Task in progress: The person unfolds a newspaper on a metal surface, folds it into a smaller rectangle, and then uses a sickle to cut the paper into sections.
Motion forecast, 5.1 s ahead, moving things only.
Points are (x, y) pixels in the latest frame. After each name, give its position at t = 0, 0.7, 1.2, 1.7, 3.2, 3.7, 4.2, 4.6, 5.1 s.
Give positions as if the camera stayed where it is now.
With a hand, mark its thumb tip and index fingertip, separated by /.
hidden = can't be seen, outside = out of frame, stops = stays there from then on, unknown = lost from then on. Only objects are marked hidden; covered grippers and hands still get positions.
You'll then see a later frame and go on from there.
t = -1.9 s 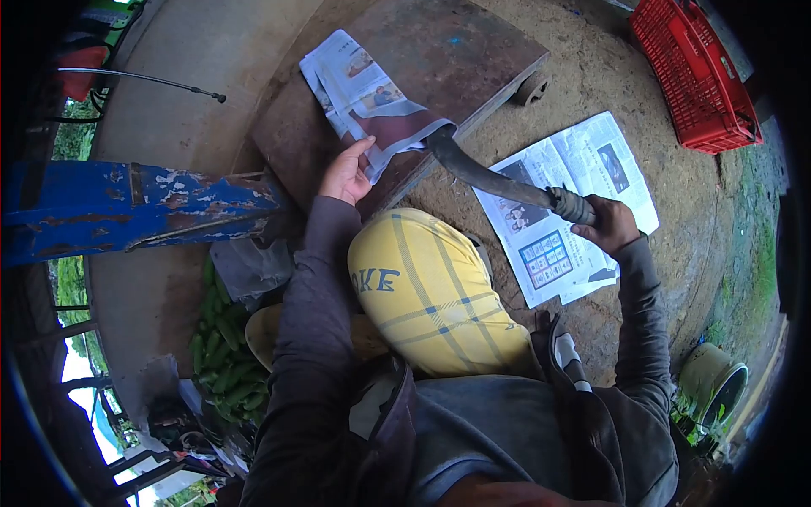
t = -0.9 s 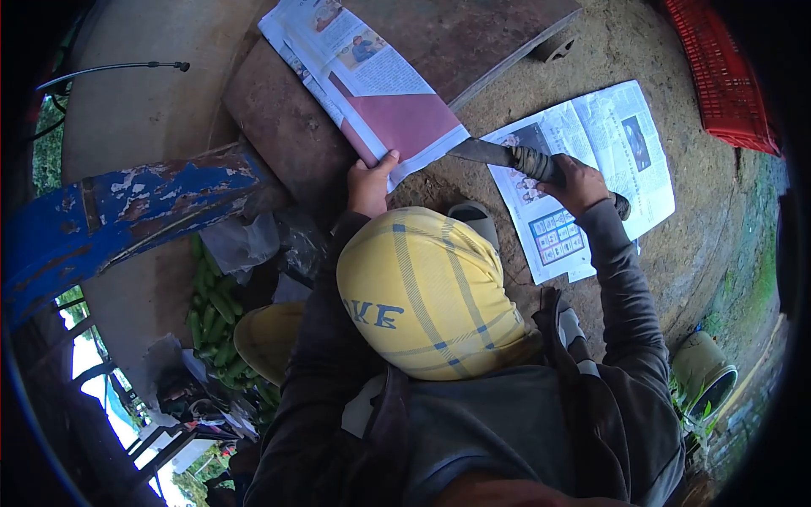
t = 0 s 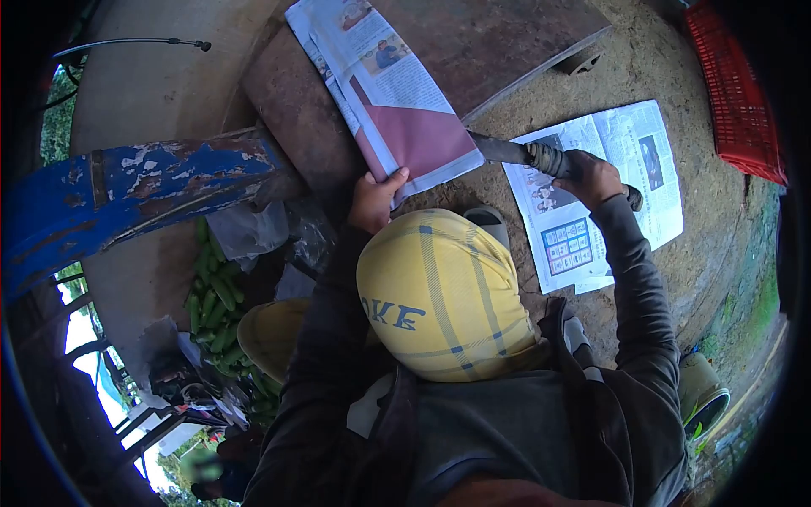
folded newspaper with maroon patch: (384, 84) (384, 105) (394, 98) hidden (393, 65) (393, 65) (399, 73) (401, 80) (398, 55)
sickle with wrapped handle: (520, 153) (513, 149) (510, 150) (529, 127) outside outside (602, 19) (610, 62) (634, 91)
left hand: (404, 171)/(403, 171) (384, 210)/(382, 209) (382, 161)/(349, 146) unknown
right hand: (560, 183)/(571, 154) (556, 176)/(561, 144) (550, 178)/(557, 147) (565, 156)/(575, 128) (540, 14)/outside outside (613, 61)/(621, 70) (617, 111)/(623, 116) (632, 138)/(635, 141)

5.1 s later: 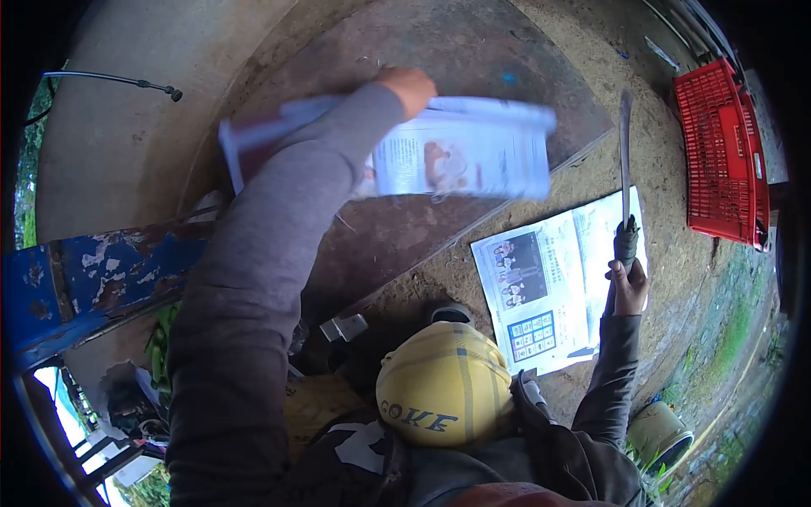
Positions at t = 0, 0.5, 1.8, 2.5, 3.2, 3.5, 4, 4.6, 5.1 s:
folded newspaper with maroon patch: (387, 152) (387, 179) hidden (393, 134) stops
sickle with wrapped handle: (626, 209) (616, 249) (563, 311) (536, 258) (567, 238) (571, 234) (565, 210) (546, 155) (537, 124)
left hand: (413, 111)/(425, 105) (408, 129)/(409, 126) unknown
right hand: (615, 262)/(616, 258) (603, 303)/(609, 291) (597, 339)/(608, 312) (572, 293)/(583, 266) (607, 262)/(611, 230) (612, 257)/(612, 222) (614, 228)/(609, 191) (597, 169)/(589, 134) (587, 132)/(575, 98)

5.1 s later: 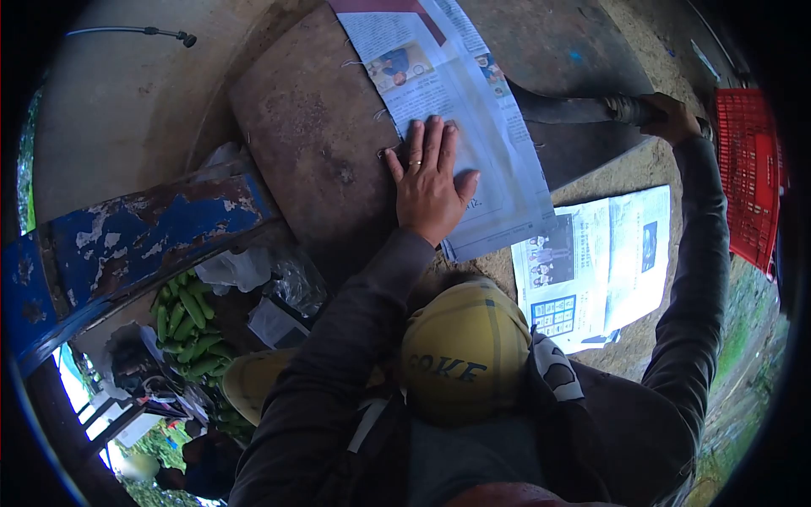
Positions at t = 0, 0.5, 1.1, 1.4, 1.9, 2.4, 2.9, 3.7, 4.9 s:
folded newspaper with maroon patch: (444, 95) (444, 95) (444, 95) (444, 95) (444, 95) (444, 95) (444, 95) (458, 111) (467, 174)
sickle with wrapped handle: (596, 109) (569, 84) (561, 56) (528, 24) outside outside outside (680, 246) (655, 263)
left hand: (472, 173)/(450, 129) (467, 116)/(442, 81) unknown
right hand: (645, 130)/(638, 93) (623, 111)/(617, 78) (619, 82)/(611, 51) (590, 50)/(584, 23) (566, 11)/outside outside outside (656, 289)/(655, 281) (628, 310)/(632, 296)

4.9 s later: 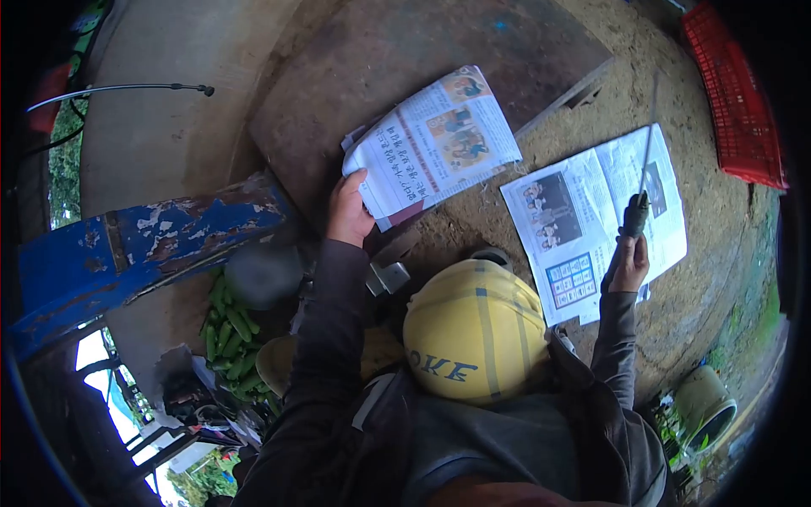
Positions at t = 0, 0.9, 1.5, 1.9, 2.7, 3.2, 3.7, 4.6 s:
sickle with wrapped handle: (642, 184) (566, 238) (568, 220) (568, 220) (569, 177) (599, 168) (595, 151) (612, 84)
left hand: (363, 167)/(373, 157) (371, 180)/(350, 155) (376, 182)/(355, 161) (380, 189)/(368, 164) (402, 177)/(380, 156) stops
right hand: (628, 239)/(631, 226) (598, 274)/(614, 247) (600, 256)/(615, 229) (600, 256)/(615, 230) (612, 210)/(622, 180) (643, 191)/(645, 156) (635, 170)/(637, 137) (669, 113)/(671, 88)

